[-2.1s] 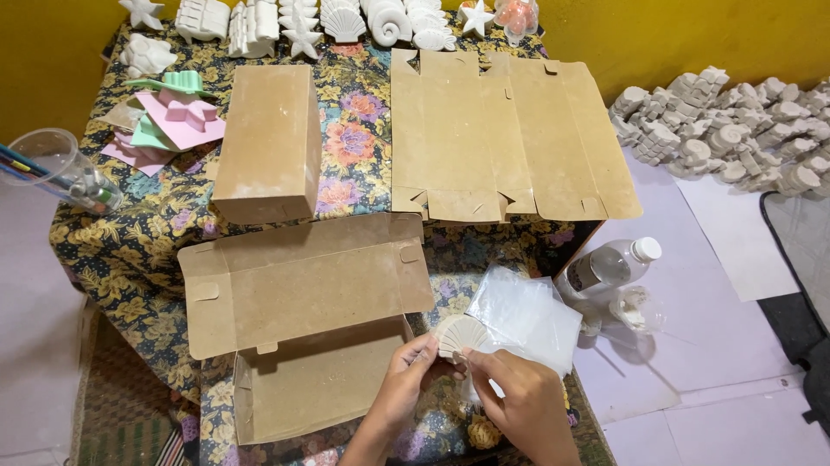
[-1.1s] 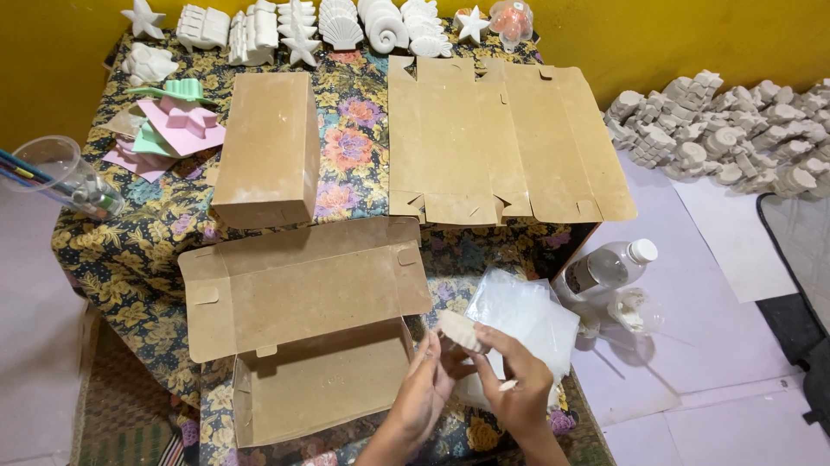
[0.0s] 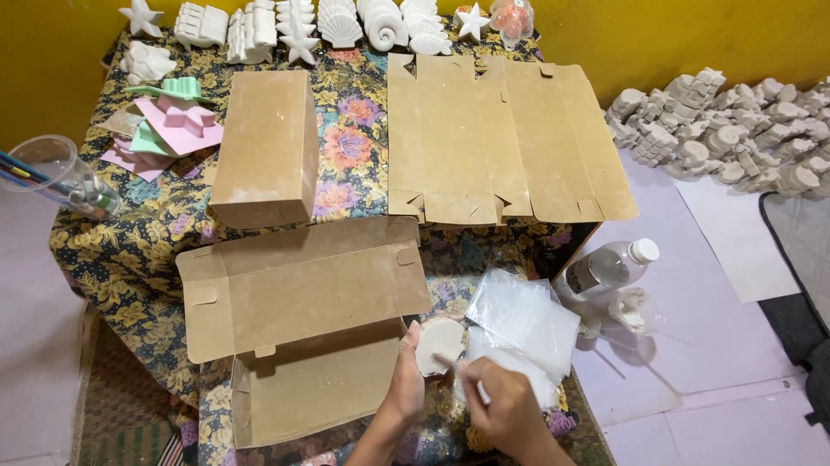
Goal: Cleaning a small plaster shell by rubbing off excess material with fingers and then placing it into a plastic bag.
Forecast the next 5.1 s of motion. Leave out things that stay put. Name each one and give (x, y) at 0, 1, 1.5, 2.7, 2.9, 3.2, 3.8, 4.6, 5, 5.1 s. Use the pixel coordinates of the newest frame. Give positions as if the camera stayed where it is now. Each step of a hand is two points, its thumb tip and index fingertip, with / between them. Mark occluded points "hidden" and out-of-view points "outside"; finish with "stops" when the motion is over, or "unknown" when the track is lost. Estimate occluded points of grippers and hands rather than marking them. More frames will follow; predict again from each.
thin grey scraping stick: (449, 364) (447, 345) (455, 335) (454, 351) (464, 335) (468, 333) (470, 336) (448, 349) (436, 356) (451, 337)
left hand: (410, 323)/(459, 320) (421, 316)/(464, 320) (414, 319)/(417, 311) (411, 313)/(458, 314) (413, 312)/(457, 312) (413, 315)/(457, 320) (408, 318)/(451, 326) (418, 322)/(459, 326) stops
right hand: (465, 375)/(465, 378) (458, 359)/(452, 361) (467, 350)/(462, 346) (460, 366)/(456, 370) (469, 352)/(471, 349) (473, 350)/(474, 344) (477, 355)/(476, 354) (456, 364)/(451, 368) (451, 364)/(448, 359) (464, 352)/(461, 353)

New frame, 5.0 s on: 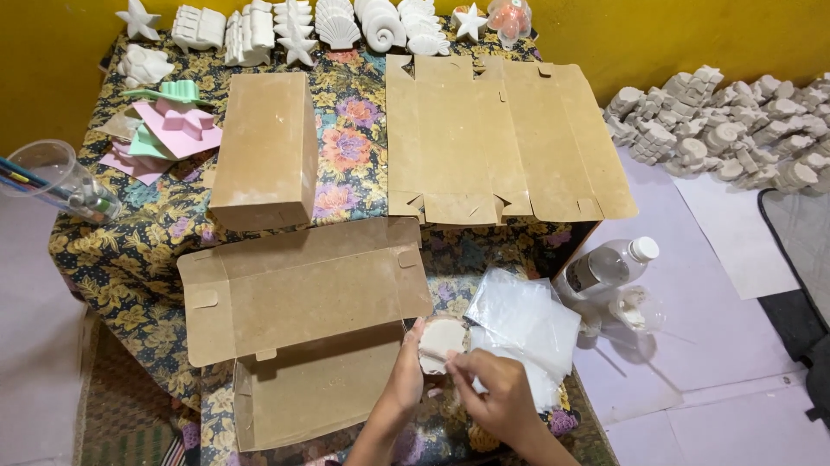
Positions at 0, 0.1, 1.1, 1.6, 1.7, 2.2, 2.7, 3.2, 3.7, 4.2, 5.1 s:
thin grey scraping stick: (438, 357) (454, 338) (464, 346) (448, 365) (465, 347) (455, 359) (462, 351) (455, 351) (452, 348) (448, 368) (470, 342)
right hand: (454, 365)/(450, 360) (467, 353)/(464, 354) (473, 364)/(471, 363) (458, 381)/(457, 373) (474, 364)/(469, 366) (462, 379)/(460, 384) (471, 368)/(468, 373) (463, 369)/(459, 373) (464, 357)/(458, 363) (465, 373)/(458, 387) (481, 356)/(477, 353)

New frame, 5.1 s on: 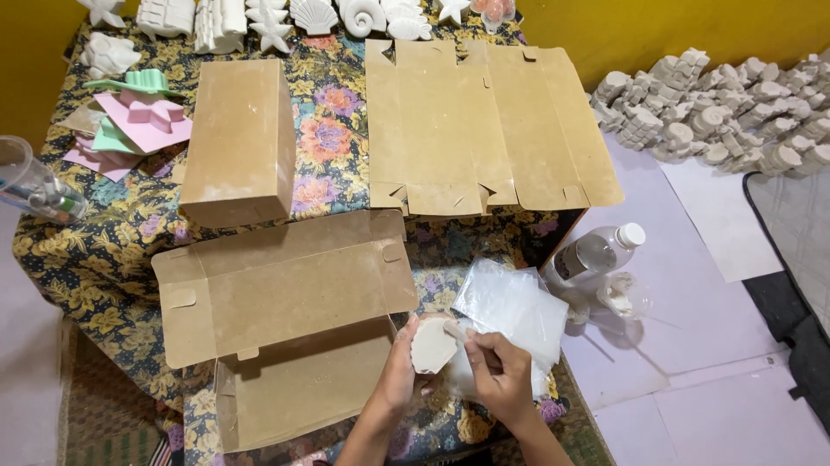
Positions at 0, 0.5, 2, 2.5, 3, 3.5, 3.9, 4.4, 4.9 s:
thin grey scraping stick: (458, 334) (459, 332) (427, 357) (443, 343) (441, 346) (443, 347) (450, 340) (454, 348) (456, 335)
right hand: (468, 348)/(465, 345) (471, 343)/(470, 338) (436, 369)/(435, 368) (454, 358)/(453, 350) (451, 365)/(449, 360) (454, 359)/(448, 363) (462, 357)/(456, 361) (462, 361)/(462, 360) (466, 354)/(465, 357)

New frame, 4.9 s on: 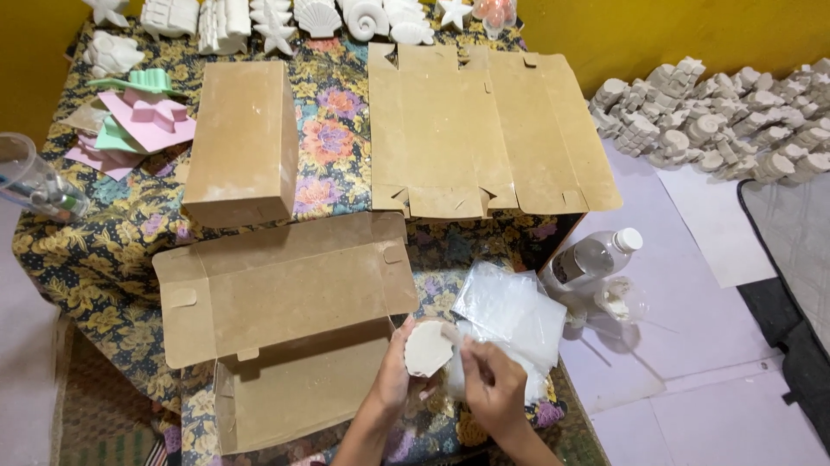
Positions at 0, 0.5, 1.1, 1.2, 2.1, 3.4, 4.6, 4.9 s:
thin grey scraping stick: (455, 338) (427, 371) (447, 334) (439, 344) (439, 341) (450, 343) (429, 357) (438, 355)
right hand: (465, 357)/(464, 360) (433, 386)/(436, 382) (456, 351)/(457, 338) (448, 362)/(444, 370) (453, 354)/(450, 352) (464, 356)/(460, 360) (445, 366)/(441, 370) (456, 368)/(449, 374)

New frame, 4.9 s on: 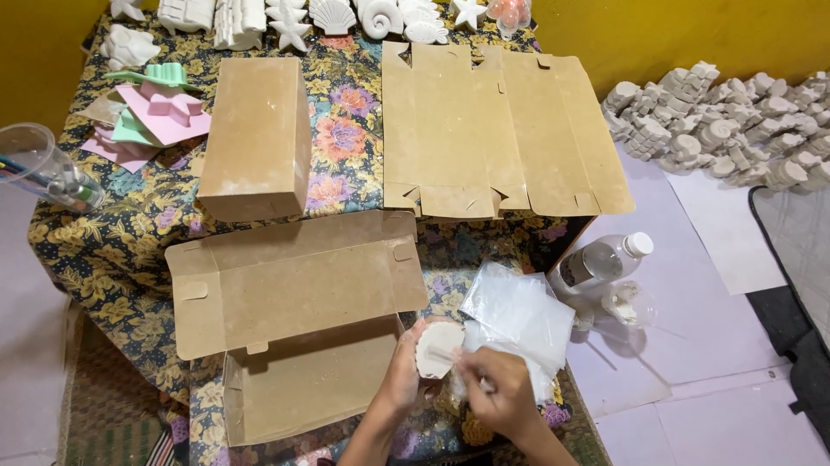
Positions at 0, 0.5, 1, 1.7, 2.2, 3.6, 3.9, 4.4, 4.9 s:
white plaster scallop shell: (438, 349) (440, 348) (440, 350) (441, 350) (435, 344) (426, 331) stops
thin grey scraping stick: (446, 355) (452, 350) (459, 329) (440, 351) (429, 371) (467, 339) (446, 351) (455, 341) (444, 347)
left hand: (417, 321)/(458, 331) (419, 321)/(457, 328) (423, 323)/(456, 326) (422, 323)/(458, 329) (409, 319)/(447, 318) (396, 313)/(448, 310) (401, 314)/(443, 297) stops
right hand: (464, 368)/(457, 374) (464, 366)/(460, 372) (468, 346)/(467, 340) (451, 364)/(446, 368) (442, 383)/(442, 376) (476, 357)/(474, 331) (456, 370)/(454, 358) (467, 367)/(462, 363) (463, 373)/(456, 371)

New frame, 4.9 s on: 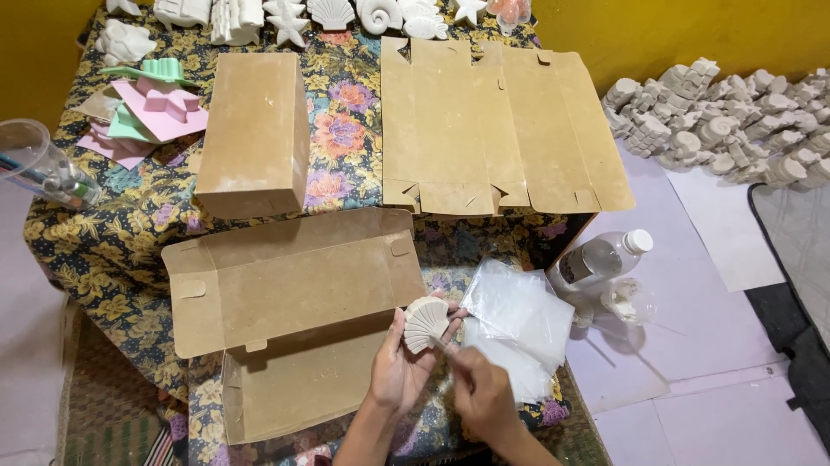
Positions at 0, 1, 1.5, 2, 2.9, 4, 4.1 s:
thin grey scraping stick: (442, 343) (459, 334) (460, 328) (485, 315) (460, 326) (462, 341) (460, 338)
left hand: (396, 310)/(439, 296) (407, 321)/(436, 292) (416, 326)/(438, 293) (404, 317)/(445, 297) (424, 326)/(444, 302) (415, 322)/(445, 299) (416, 321)/(447, 299)
right hand: (461, 370)/(454, 368) (460, 360)/(465, 345) (460, 353)/(467, 337) (487, 328)/(489, 310) (465, 349)/(466, 328) (473, 356)/(471, 341) (469, 357)/(467, 338)

